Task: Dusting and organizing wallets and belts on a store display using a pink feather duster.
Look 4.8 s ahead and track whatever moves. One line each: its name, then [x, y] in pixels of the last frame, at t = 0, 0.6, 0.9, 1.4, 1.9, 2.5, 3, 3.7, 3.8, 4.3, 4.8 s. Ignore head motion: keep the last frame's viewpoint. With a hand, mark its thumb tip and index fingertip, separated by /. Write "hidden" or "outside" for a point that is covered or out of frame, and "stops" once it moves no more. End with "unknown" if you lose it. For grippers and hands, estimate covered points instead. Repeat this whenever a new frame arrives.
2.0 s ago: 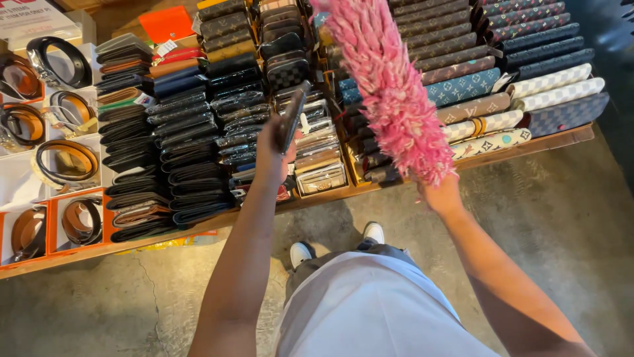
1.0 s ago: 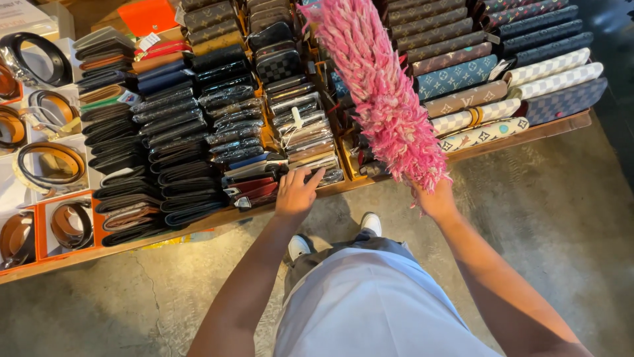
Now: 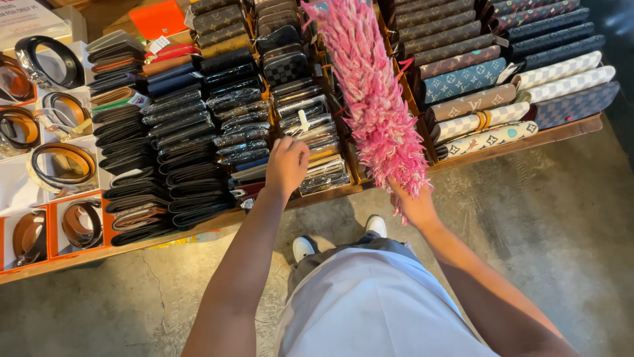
pink feather duster: [372, 97] [325, 139] [336, 114] [329, 116] [387, 82] [382, 91] [377, 93] [365, 83] [365, 84] [364, 85] [320, 117]
dark brown plastic-wrapped wallet: [318, 152] [286, 121] [267, 103] [240, 89] [270, 109] [319, 166] hidden hidden hidden hidden hidden
tan plastic-wrapped wallet: hidden hidden hidden hidden hidden hidden [310, 152] [314, 148] [314, 149] [310, 137] [283, 124]
left hand: [305, 153]/[304, 152] [262, 116]/[256, 101] [257, 107]/[254, 94] [251, 94]/[269, 89] [272, 121]/[279, 117] [316, 175]/[312, 168] [319, 185]/[314, 183] [303, 156]/[303, 148] [302, 155]/[302, 153] [292, 137]/[287, 135] [262, 105]/[256, 100]
right hand: [391, 181]/[392, 185] [390, 190]/[385, 182] [398, 179]/[391, 169] [395, 186]/[394, 174] [409, 160]/[408, 155] [402, 170]/[404, 169] [397, 170]/[399, 168] [378, 153]/[380, 154] [378, 156]/[380, 158] [378, 161]/[379, 165] [387, 178]/[381, 167]

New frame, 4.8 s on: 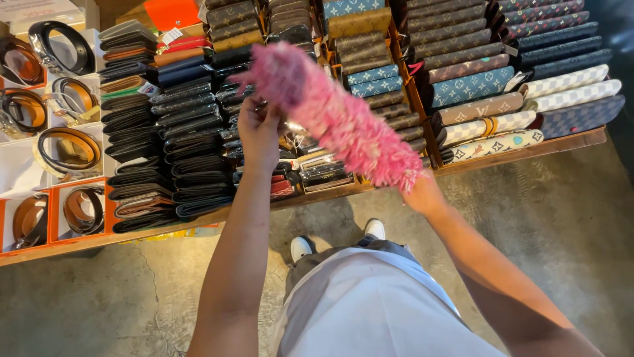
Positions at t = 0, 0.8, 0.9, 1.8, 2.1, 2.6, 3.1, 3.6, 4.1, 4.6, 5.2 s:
pink feather duster: [332, 117] [338, 94] [322, 105] [391, 70] [357, 92] [399, 77] [388, 83] [390, 85] [387, 89] [391, 88] [384, 87]
tan plastic-wrapped wallet: [295, 122] [246, 95] [259, 107] [297, 95] [282, 88] [328, 136] [331, 167] hidden hidden hidden hidden
navy and beige patterned wallet: hidden hidden hidden hidden hidden hidden hidden hidden [323, 145] [327, 143] [306, 110]
left hand: [276, 103]/[271, 97] [262, 97]/[278, 93] [264, 94]/[280, 97] [296, 102]/[318, 101] [289, 92]/[291, 90] [313, 145]/[306, 143] [324, 177]/[322, 174] [331, 193]/[328, 171] [328, 189]/[331, 173] [318, 152]/[318, 147] [290, 118]/[285, 118]
right hand: [397, 180]/[391, 169] [395, 184]/[394, 165] [391, 185]/[387, 168] [422, 147]/[415, 128] [422, 166]/[418, 148] [432, 155]/[428, 140] [420, 161]/[420, 146] [420, 161]/[421, 145] [419, 163]/[419, 146] [421, 167]/[422, 151] [415, 169]/[415, 158]

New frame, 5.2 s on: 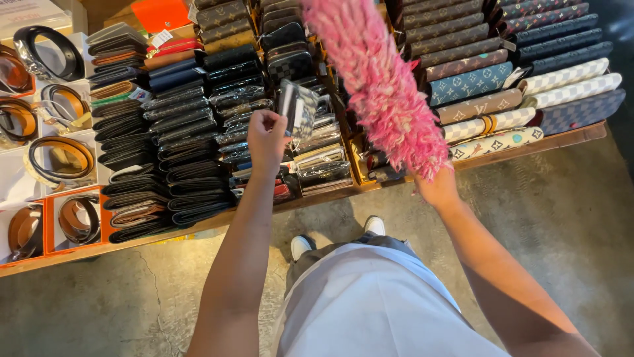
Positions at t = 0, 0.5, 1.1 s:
pink feather duster: [376, 84] [364, 90] [359, 86]
navy and beige patterned wallet: [298, 109] [279, 91] [262, 86]
left hand: [283, 118]/[277, 118] [261, 102]/[254, 100] [271, 106]/[278, 102]

